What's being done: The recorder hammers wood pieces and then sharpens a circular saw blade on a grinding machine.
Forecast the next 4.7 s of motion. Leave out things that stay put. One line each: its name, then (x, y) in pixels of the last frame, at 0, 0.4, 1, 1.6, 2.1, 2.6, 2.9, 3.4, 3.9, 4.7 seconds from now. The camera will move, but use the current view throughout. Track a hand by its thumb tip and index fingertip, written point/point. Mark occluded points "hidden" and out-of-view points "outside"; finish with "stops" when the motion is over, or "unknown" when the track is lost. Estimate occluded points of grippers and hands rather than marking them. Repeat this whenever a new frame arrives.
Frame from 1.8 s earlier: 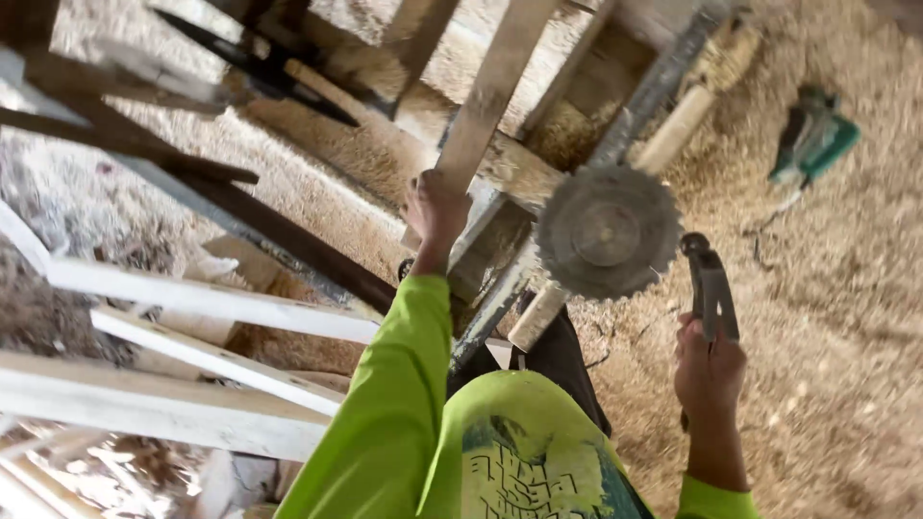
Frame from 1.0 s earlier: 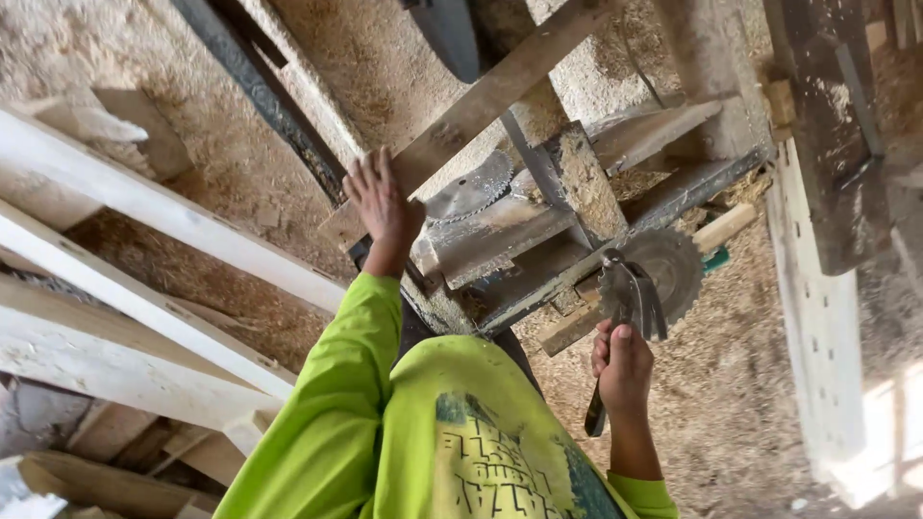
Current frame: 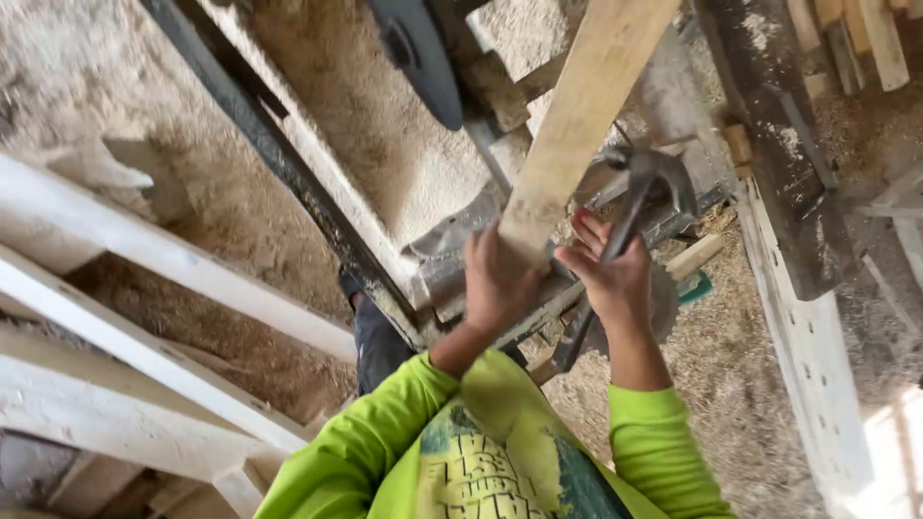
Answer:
wooden plank: (598, 79) (465, 129) (459, 204) (467, 174) (504, 138) (497, 142) (491, 145) (494, 143) (494, 144) (489, 133)
claw hammer: (623, 238) (618, 243) (547, 276) (593, 287) (576, 273) (558, 267) (561, 252) (597, 110) (607, 41) (547, 246)
left hand: (540, 269)/(494, 222) (527, 308)/(547, 243) (450, 233)/(434, 204) (447, 209)/(416, 170) (435, 195)/(425, 177) (435, 191)/(424, 176) (433, 192)/(419, 172) (440, 199)/(425, 176) (447, 200)/(430, 178) (422, 198)/(383, 152)
right hand: (568, 244)/(601, 224) (570, 277)/(588, 224) (535, 303)/(538, 287) (568, 302)/(569, 308) (569, 294)/(569, 301) (551, 292)/(551, 303) (553, 271)/(553, 287) (602, 115)/(589, 137) (605, 45)/(613, 71) (556, 250)/(540, 267)

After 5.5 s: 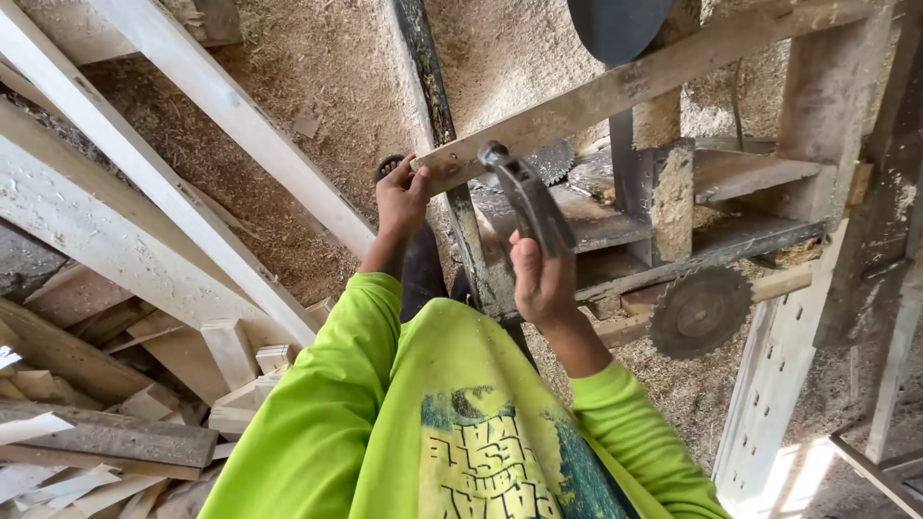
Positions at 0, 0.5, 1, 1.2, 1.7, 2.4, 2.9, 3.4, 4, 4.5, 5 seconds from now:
wooden plank: (635, 84) (631, 99) (615, 85) stops
claw hammer: (534, 216) (483, 226) (662, 357) (758, 402) (815, 326) (858, 262) (887, 217) stops
dark circular saw blade: (701, 311) (701, 311) (701, 311) (701, 311) (701, 311) (701, 311) (701, 311) (697, 311) (720, 376) (647, 409) (645, 444)
left hand: (424, 168)/(414, 153) (424, 176)/(414, 160) (492, 197)/(481, 177) (638, 308)/(655, 280) (701, 348)/(723, 306) (691, 348)/(710, 310) (702, 341)/(701, 322) (675, 283)/(661, 273) (674, 352)/(669, 345) (669, 455)/(660, 405) (675, 477)/(667, 421)
right hand: (525, 236)/(509, 237) (489, 225)/(493, 213) (657, 359)/(649, 333) (752, 403)/(732, 389) (800, 341)/(794, 343) (790, 244)/(767, 243) (826, 251)/(792, 249) (731, 331)/(716, 331) (738, 377)/(760, 360) (629, 398)/(645, 331) (639, 412)/(642, 356)

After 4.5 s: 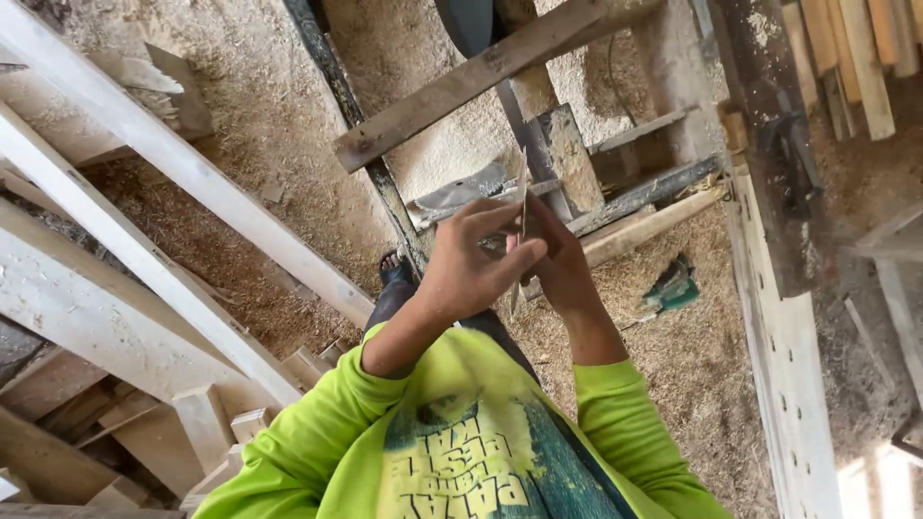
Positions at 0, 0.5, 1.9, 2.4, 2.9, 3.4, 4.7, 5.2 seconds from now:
dark circular saw blade: (522, 231) (531, 266) (522, 134) (512, 98) (515, 78) stops
left hand: (531, 238)/(520, 207) (547, 265)/(531, 221) (470, 151)/(469, 166) (475, 127)/(480, 143) (480, 115)/(490, 130) (483, 108)/(495, 125) (482, 103)/(488, 127) (481, 103)/(487, 126)
right hand: (517, 243)/(524, 193) (526, 250)/(522, 208) (478, 169)/(513, 105) (482, 123)/(503, 69) (488, 109)/(505, 54) (488, 99)/(500, 41) (488, 105)/(506, 53) (487, 106)/(506, 54)

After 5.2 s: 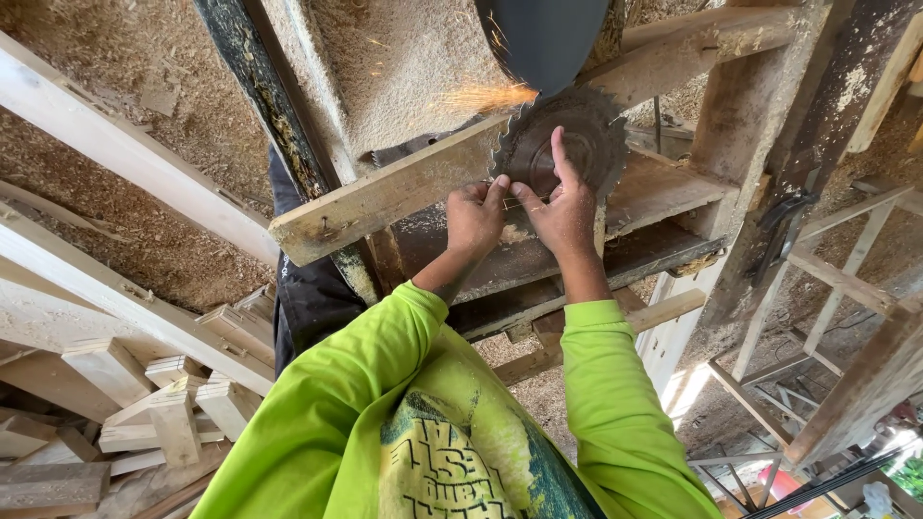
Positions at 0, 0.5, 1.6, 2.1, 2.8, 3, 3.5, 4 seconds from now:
left hand: (504, 177)/(503, 205) (505, 190)/(508, 204) (510, 180)/(518, 193) (508, 179)/(516, 190) (506, 186)/(511, 204) (508, 199)/(509, 219) (513, 186)/(517, 202) (511, 182)/(515, 198)
right hand: (512, 190)/(559, 125) (517, 192)/(569, 129) (521, 182)/(570, 121) (520, 181)/(571, 122) (519, 189)/(572, 130) (518, 191)/(576, 136) (522, 175)/(579, 122) (520, 173)/(580, 121)

